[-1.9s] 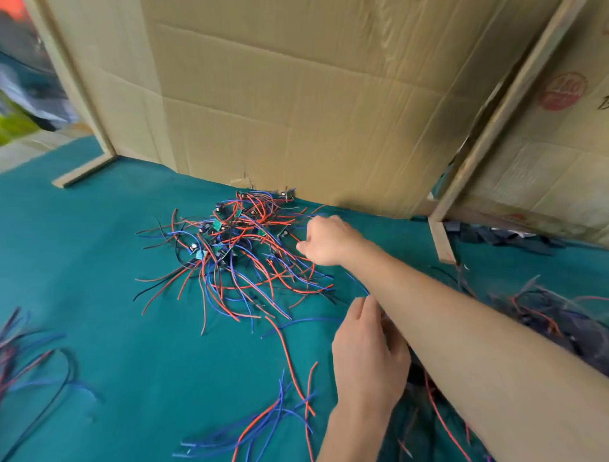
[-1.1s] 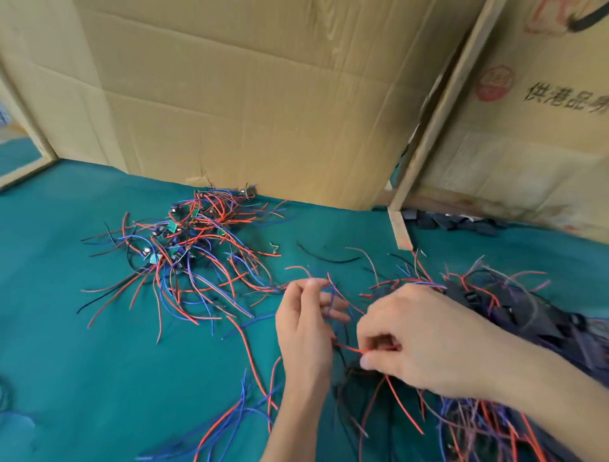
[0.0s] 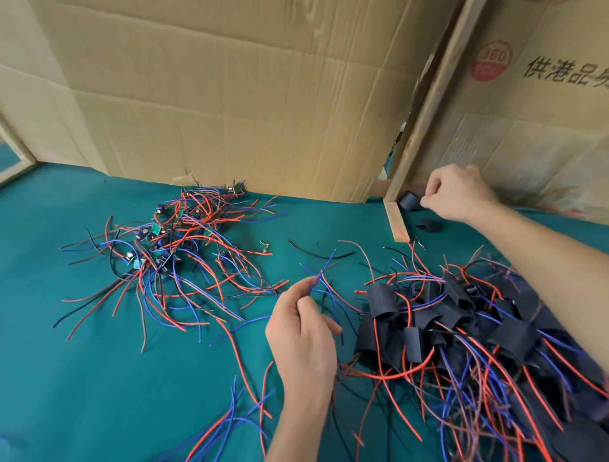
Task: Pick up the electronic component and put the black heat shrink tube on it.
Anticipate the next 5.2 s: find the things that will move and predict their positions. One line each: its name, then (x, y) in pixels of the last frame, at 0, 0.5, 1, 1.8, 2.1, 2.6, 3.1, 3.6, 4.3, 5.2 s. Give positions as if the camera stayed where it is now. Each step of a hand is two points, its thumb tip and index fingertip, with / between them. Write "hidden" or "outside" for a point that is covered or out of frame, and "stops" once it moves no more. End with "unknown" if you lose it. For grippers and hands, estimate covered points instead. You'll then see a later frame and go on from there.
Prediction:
small circuit board with wires: (312, 293) (305, 291) (301, 295) (306, 297) (308, 303) (319, 295) (321, 291) (348, 305) (339, 312) hidden
black heat shrink tube: hidden (408, 208) (344, 250) (343, 254) (322, 286) (326, 280) (322, 282) (346, 292) (337, 309) hidden
left hand: (299, 303)/(316, 281) (299, 292)/(315, 291) (295, 293)/(311, 293) (305, 298)/(320, 294) (308, 305)/(313, 290) (329, 290)/(330, 275) (321, 286)/(334, 296) (340, 292)/(352, 265) (339, 283)/(364, 275) (357, 306)/(368, 298)
right hand: (424, 201)/(431, 201) (398, 223)/(401, 210) (338, 260)/(333, 250) (345, 257)/(335, 241) (331, 301)/(322, 288) (339, 260)/(324, 269) (343, 212)/(341, 216) (339, 203)/(336, 205) (351, 213)/(346, 216) (517, 232)/(508, 212)

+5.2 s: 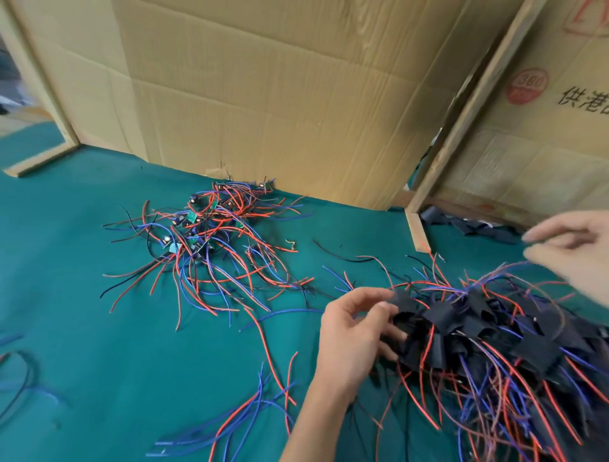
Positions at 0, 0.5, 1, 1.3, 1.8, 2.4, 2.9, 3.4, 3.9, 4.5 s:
small circuit board with wires: hidden hidden (235, 208) (305, 230) (314, 284) (347, 286) (337, 292) (351, 293) (352, 295) (348, 297)
black heat shrink tube: hidden hidden hidden hidden hidden (427, 216) (427, 211) (367, 280) (372, 287) (401, 250)
small circuit board with wires: hidden hidden hidden (329, 259) (339, 284) hidden hidden hidden hidden hidden
right hand: (548, 252)/(540, 232) (243, 235)/(258, 229) (290, 226)/(297, 231) (359, 225)/(364, 235) (382, 349)/(397, 361) (431, 229)/(428, 214) (419, 221)/(426, 208) (357, 291)/(368, 283) (365, 304)/(364, 283) (392, 245)/(419, 250)

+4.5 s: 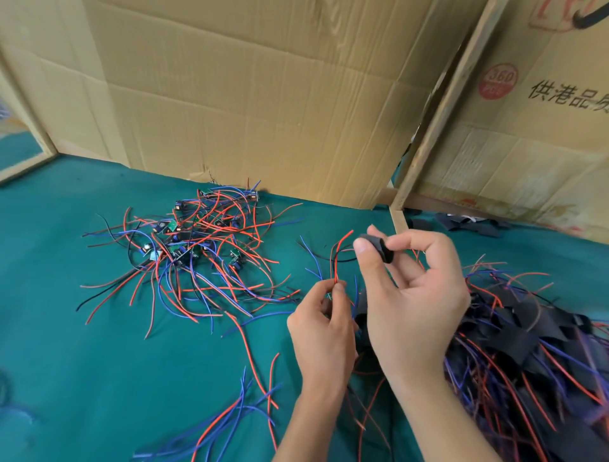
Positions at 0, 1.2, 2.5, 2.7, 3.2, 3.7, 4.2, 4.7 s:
small circuit board with wires: (331, 297) (337, 298) (356, 286) (358, 290) (531, 199) hidden hidden hidden
black heat shrink tube: (377, 248) (385, 249) (360, 280) (360, 287) (531, 194) hidden hidden hidden
small circuit board with wires: hidden hidden hidden hidden hidden (333, 303) (352, 260) (342, 296)
left hand: (338, 287)/(351, 303) (342, 287)/(350, 300) (351, 293)/(354, 286) (351, 292)/(349, 293) (327, 300)/(336, 289) (314, 331)/(307, 278) (321, 299)/(331, 295) (344, 287)/(357, 305)
right hand: (369, 243)/(395, 247) (380, 246)/(406, 248) (355, 260)/(366, 261) (347, 267)/(359, 269) (519, 174)/(513, 170) (403, 280)/(408, 271) (355, 260)/(349, 252) (364, 271)/(365, 266)

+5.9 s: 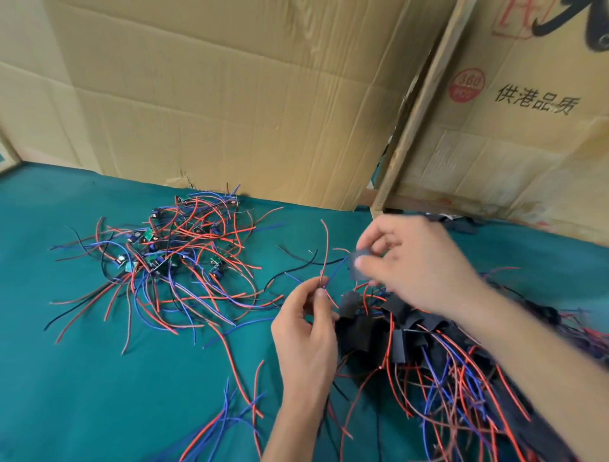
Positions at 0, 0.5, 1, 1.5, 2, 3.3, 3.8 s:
small circuit board with wires: (316, 297) (311, 299) (313, 300) (317, 302) (318, 303) (337, 298) (342, 289)
black heat shrink tube: (361, 264) (344, 277) (362, 234) (360, 236) (362, 246) (342, 292) (345, 286)
left hand: (320, 291)/(330, 282) (310, 293)/(314, 271) (311, 302)/(327, 271) (316, 302)/(336, 280) (316, 303)/(337, 284) (331, 297)/(312, 286) (342, 298)/(332, 287)
right hand: (362, 263)/(364, 256) (334, 285)/(344, 269) (366, 227)/(374, 223) (360, 226)/(369, 217) (359, 238)/(368, 220) (324, 285)/(338, 253) (332, 275)/(339, 261)

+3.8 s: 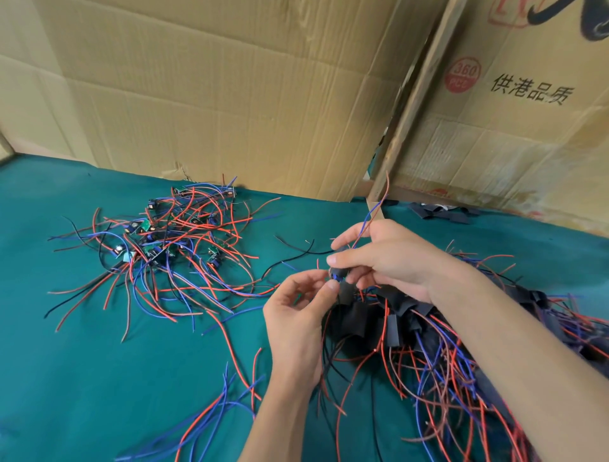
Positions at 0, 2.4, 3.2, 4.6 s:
small circuit board with wires: (214, 255) (239, 249) (285, 203) (337, 311)
left hand: (337, 285)/(327, 275) (337, 305)/(339, 299) (321, 286)/(329, 275) (326, 285)/(331, 270)
right hand: (328, 263)/(334, 250) (241, 259)/(233, 249) (286, 205)/(290, 218) (401, 206)/(419, 206)

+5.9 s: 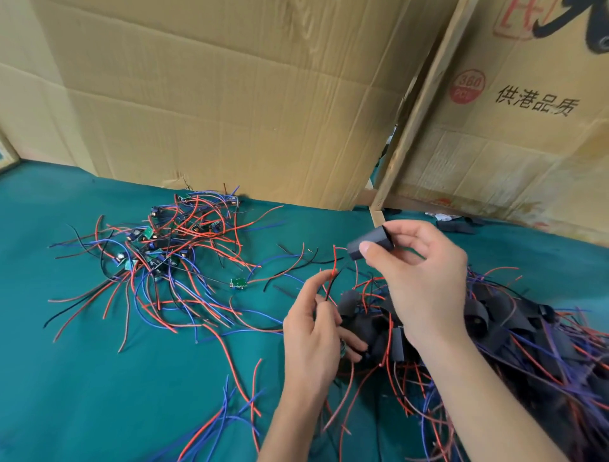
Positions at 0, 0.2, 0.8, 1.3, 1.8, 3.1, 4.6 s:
small circuit board with wires: (338, 343) (343, 353) (337, 359) (333, 324) (329, 309) (362, 299) hidden
black heat shrink tube: (369, 243) (367, 243) (376, 250) (344, 275) (328, 296) (361, 294) hidden
left hand: (321, 303)/(339, 274) (326, 294)/(341, 282) (322, 293)/(336, 287) (327, 299)/(322, 280) (338, 308)/(354, 294) (361, 301)/(370, 269) (390, 324)/(373, 330)
right hand: (364, 248)/(378, 233) (365, 245)/(379, 236) (375, 253)/(391, 238) (338, 278)/(353, 247) (334, 273)/(333, 278) (352, 210)/(355, 203) (316, 264)/(310, 265)

